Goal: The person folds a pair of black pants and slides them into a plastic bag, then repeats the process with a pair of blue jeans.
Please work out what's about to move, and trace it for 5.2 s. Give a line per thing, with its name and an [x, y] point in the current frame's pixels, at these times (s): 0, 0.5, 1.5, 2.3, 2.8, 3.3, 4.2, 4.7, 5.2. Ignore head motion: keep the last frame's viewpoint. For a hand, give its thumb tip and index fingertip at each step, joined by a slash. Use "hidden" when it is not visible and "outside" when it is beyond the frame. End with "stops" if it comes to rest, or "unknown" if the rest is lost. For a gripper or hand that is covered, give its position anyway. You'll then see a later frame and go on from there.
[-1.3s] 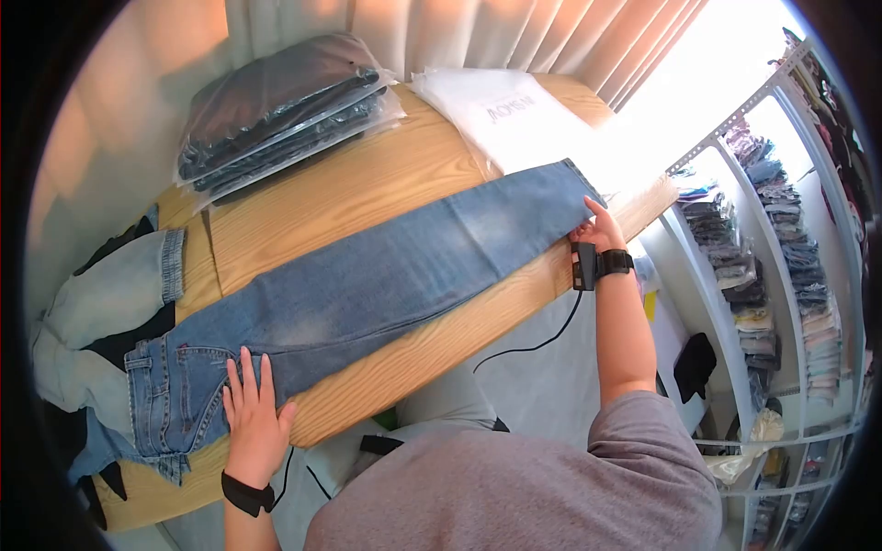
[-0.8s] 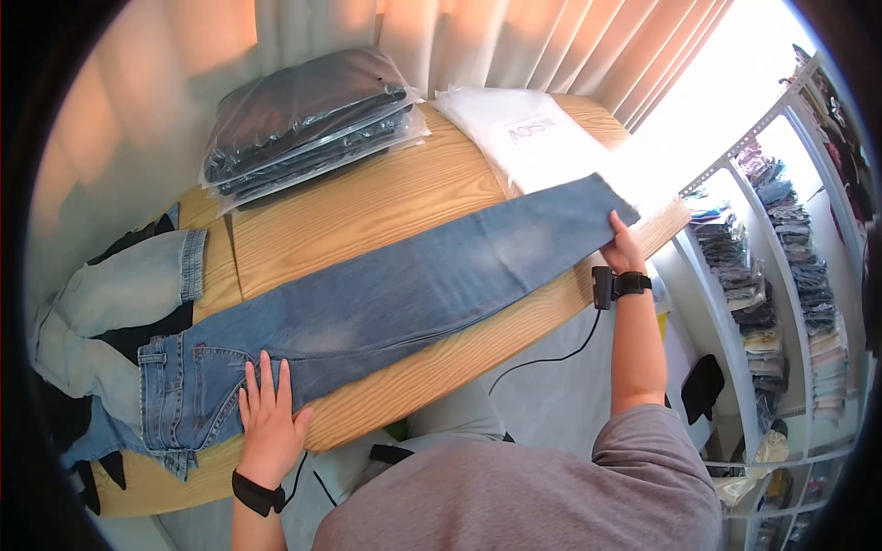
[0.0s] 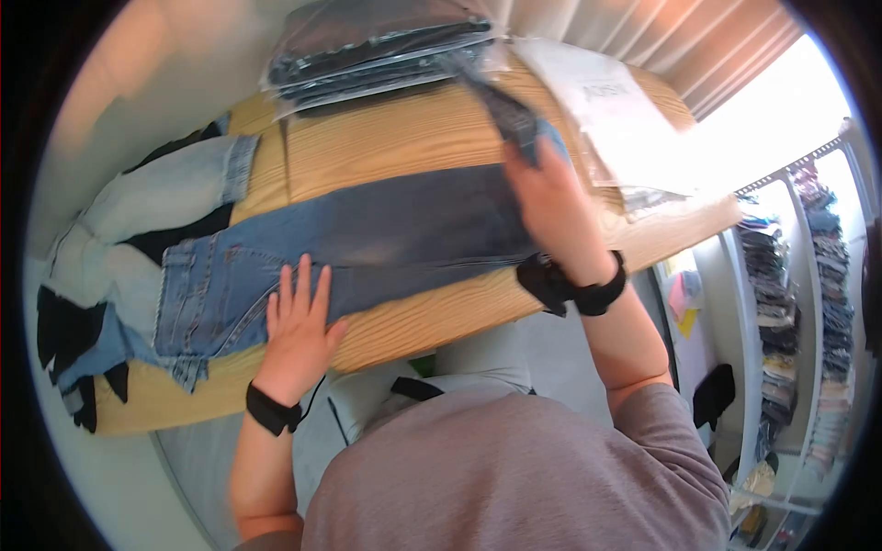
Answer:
blue jeans: [365, 245] [334, 256] [321, 262] [448, 220] [439, 234] [437, 232] [454, 230] [472, 225] [472, 225]
right hand: [507, 155]/[507, 133] [368, 284]/[341, 249] [359, 331]/[343, 274] [366, 337]/[369, 300] [529, 209]/[539, 196] [508, 212]/[517, 210] [510, 258]/[494, 228] [589, 209]/[577, 176] [649, 135]/[640, 141]

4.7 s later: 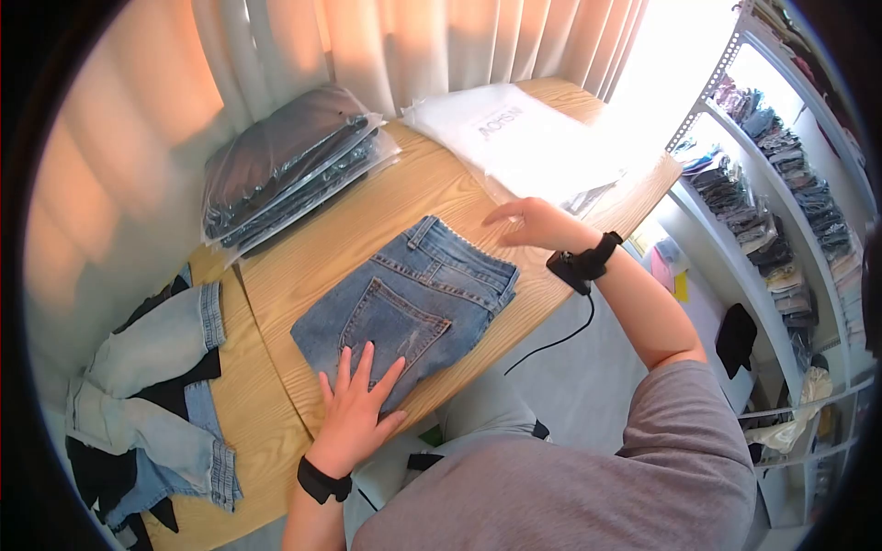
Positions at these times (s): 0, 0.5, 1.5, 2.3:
clear plastic bag: hidden hidden [356, 334] [207, 377]
left hand: [402, 419]/[399, 364] [404, 421]/[399, 364] [290, 294]/[287, 242] [146, 425]/[127, 409]
right hand: [504, 252]/[484, 226] [535, 154]/[532, 163] [373, 483]/[348, 475] [366, 448]/[323, 436]

